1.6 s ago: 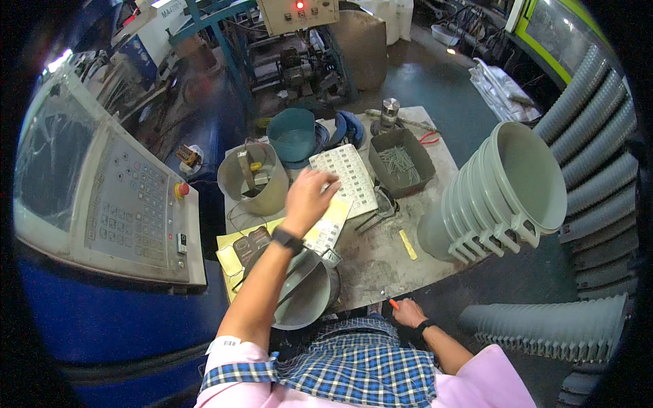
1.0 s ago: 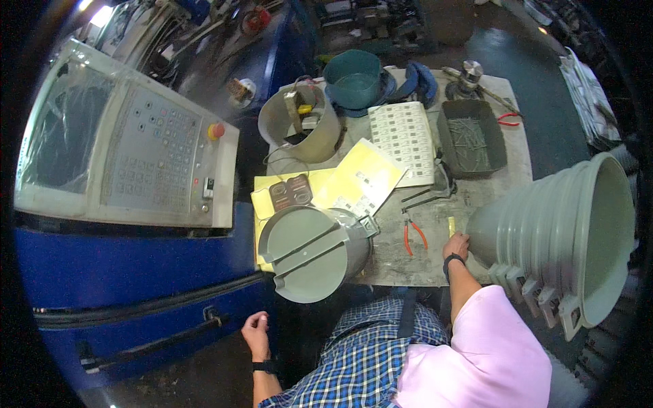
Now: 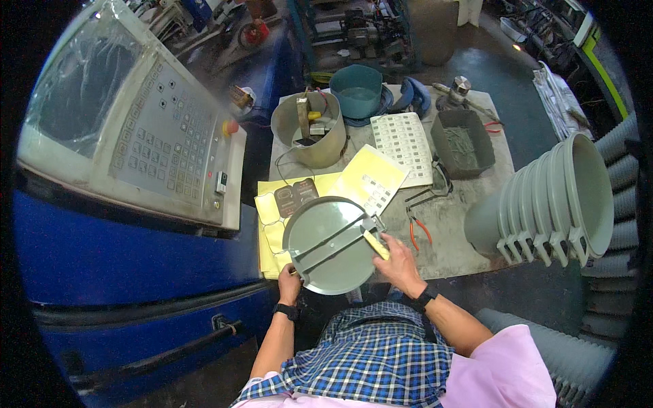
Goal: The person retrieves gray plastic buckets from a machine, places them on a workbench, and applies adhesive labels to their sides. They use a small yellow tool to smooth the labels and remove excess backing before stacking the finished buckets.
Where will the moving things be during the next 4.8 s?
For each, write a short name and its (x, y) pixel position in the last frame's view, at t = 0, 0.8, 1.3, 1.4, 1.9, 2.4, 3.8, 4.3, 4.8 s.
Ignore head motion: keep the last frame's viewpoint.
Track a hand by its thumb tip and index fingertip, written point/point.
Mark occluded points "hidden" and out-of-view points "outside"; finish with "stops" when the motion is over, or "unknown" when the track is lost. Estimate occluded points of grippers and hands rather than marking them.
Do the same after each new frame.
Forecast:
gray plastic bucket: (331, 245) (402, 300) (374, 281) (372, 280) (377, 277) (383, 275) (371, 240) (374, 234) (389, 221)
yellow utility knife: (375, 245) (508, 293) (416, 360) (399, 375) (411, 351) (426, 301) (441, 277) (475, 271) (455, 274)
left hand: (300, 269)/(297, 263) (343, 267)/(358, 254) (378, 314)/(381, 299) (377, 315)/(380, 300) unknown
right hand: (374, 256)/(384, 234) (498, 266)/(489, 261) (412, 326)/(407, 310) (400, 333)/(400, 313) (406, 321)/(408, 303) (416, 288)/(420, 268) (422, 276)/(430, 278) (448, 261)/(444, 265) (437, 270)/(440, 264)

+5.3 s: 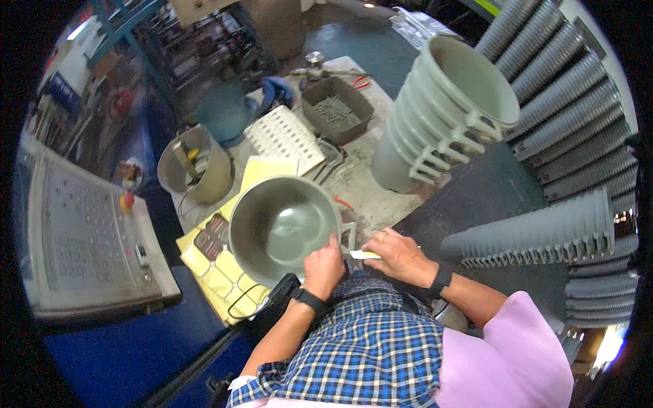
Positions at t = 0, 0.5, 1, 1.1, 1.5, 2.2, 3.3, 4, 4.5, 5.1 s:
gray plastic bucket: (286, 231) (287, 237) (313, 235) (319, 234) (317, 232) (288, 228) (304, 227) (297, 214) (313, 204) (304, 194)
yellow utility knife: (365, 255) (358, 254) (392, 247) (396, 240) (384, 248) (374, 220) (356, 199) stops
yellow sheet of barcode labels: (268, 170) (268, 170) (268, 170) (268, 170) (268, 170) (268, 170) (268, 170) (268, 170) (252, 224) (236, 233)
left hand: (336, 258)/(332, 237) (338, 262)/(335, 240) (357, 270)/(356, 249) (359, 270)/(358, 250) (358, 267)/(358, 248) (311, 286)/(311, 264) (304, 271)/(294, 269) (285, 267)/(282, 264) (264, 256)/(264, 261) (237, 265)/(232, 267)
right hand: (369, 262)/(367, 250) (367, 259)/(368, 253) (385, 257)/(385, 254) (390, 253)/(389, 251) (390, 252)/(393, 246) (367, 222)/(368, 220) (346, 214)/(343, 215) (335, 196)/(332, 197) (365, 199)/(363, 203) (363, 187)/(360, 184)

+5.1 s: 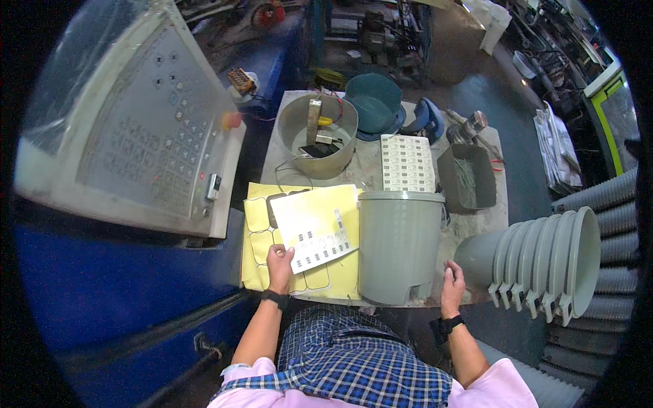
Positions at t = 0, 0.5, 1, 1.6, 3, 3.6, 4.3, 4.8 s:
gray plastic bucket: (399, 246) (399, 246) (399, 246) (399, 246) (399, 246) (399, 246) (412, 240) (402, 237)
yellow sheet of barcode labels: (317, 226) (390, 397) outside outside (298, 239) (322, 224) (339, 241) (339, 241)
small white barcode label: hidden hidden hidden (346, 370) (397, 342) (428, 314) (397, 297) hidden
left hand: (293, 249)/(286, 247) (331, 364)/(338, 351) (340, 391)/(355, 376) (344, 381)/(336, 367) (273, 272)/(267, 266) (292, 254)/(291, 248) (385, 305)/(407, 281) (377, 291)/(401, 282)
right hand: (448, 269)/(446, 263) (354, 348)/(345, 313) (369, 358)/(360, 326) (354, 378)/(350, 368) (412, 334)/(407, 339) (422, 324)/(429, 313) (395, 296)/(399, 293) (406, 283)/(407, 277)

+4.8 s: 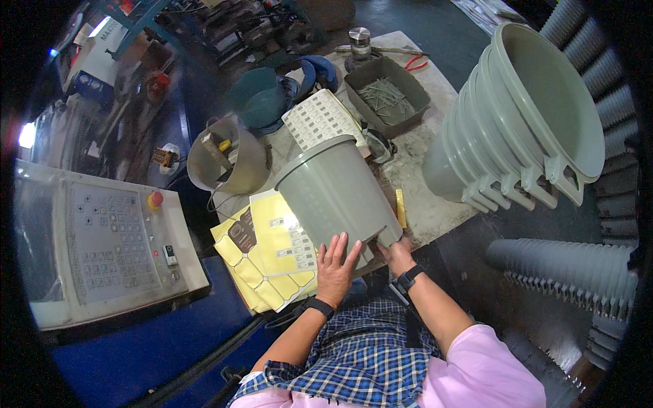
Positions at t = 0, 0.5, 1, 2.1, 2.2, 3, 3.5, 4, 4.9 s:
gray plastic bucket: (338, 198) (334, 202) (327, 208) stops
yellow sheet of brown labels: (245, 260) (245, 260) (256, 261) (253, 323) (251, 326) (291, 353) (280, 281) (260, 251) (260, 251)
brown product label: hidden hidden hidden (252, 314) (249, 318) (280, 384) (256, 326) (318, 344) (345, 247)
left hand: (347, 262)/(360, 243) (352, 267)/(360, 241) (261, 279)/(252, 279) (270, 337)/(263, 331) (273, 343)/(265, 336) (310, 375)/(299, 363) (256, 307)/(250, 300) (307, 283)/(304, 273) (333, 225)/(326, 222)
right hand: (385, 235)/(385, 228) (398, 245)/(394, 226) (384, 299)/(377, 295) (286, 331)/(274, 321) (278, 339)/(265, 329) (301, 367)/(299, 360) (313, 279)/(308, 275) (367, 290)/(351, 294) (373, 241)/(378, 249)

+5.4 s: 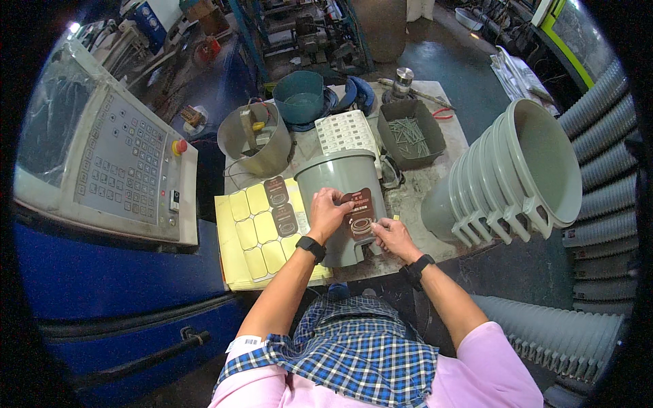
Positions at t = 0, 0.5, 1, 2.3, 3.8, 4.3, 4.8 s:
gray plastic bucket: (340, 204) (328, 208) (328, 208) (331, 206) (287, 339) (296, 264) (601, 112)
brown product label: (360, 214) (337, 216) (335, 212) (335, 208) hidden (231, 242) hidden
blue sliding machine door: (133, 357) (133, 357) (133, 357) (133, 357) (133, 357) (119, 364) (149, 372)
left hand: (349, 204)/(341, 201) (325, 207)/(318, 204) (323, 204)/(315, 204) (330, 209)/(310, 199) (347, 355)/(307, 354) (148, 345)/(135, 338) (143, 355)/(154, 369)
right hand: (373, 225)/(375, 235) (351, 226)/(353, 237) (348, 223)/(350, 235) (347, 220)/(361, 230) (365, 261)/(364, 209) (356, 230)/(353, 215) (638, 235)/(636, 220)

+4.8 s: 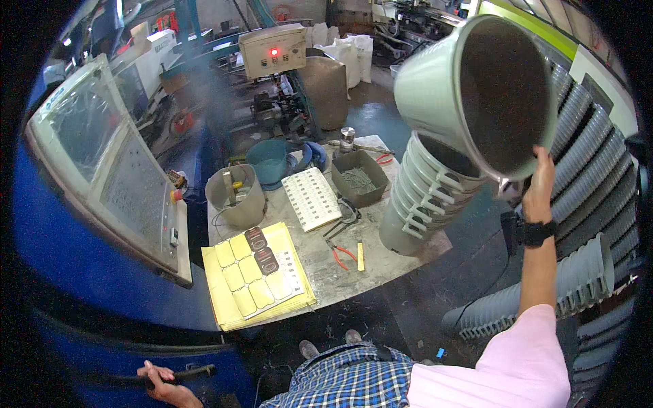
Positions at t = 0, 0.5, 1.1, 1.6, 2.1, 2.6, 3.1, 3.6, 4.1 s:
gray plastic bucket: (477, 97) (477, 101) (468, 111) (453, 137) (455, 139) (455, 139) hidden hidden hidden
blue sliding machine door: (153, 379) (177, 394) hidden hidden outside hidden hidden hidden hidden
left hand: (147, 362)/(159, 378) (153, 404)/outside outside outside outside outside unknown
right hand: (537, 146)/(533, 141) (534, 83)/(531, 80) (531, 90)/(525, 87) (500, 133)/(498, 131) (456, 188)/(448, 190) (234, 230)/(228, 245) (116, 393)/(137, 407) unknown

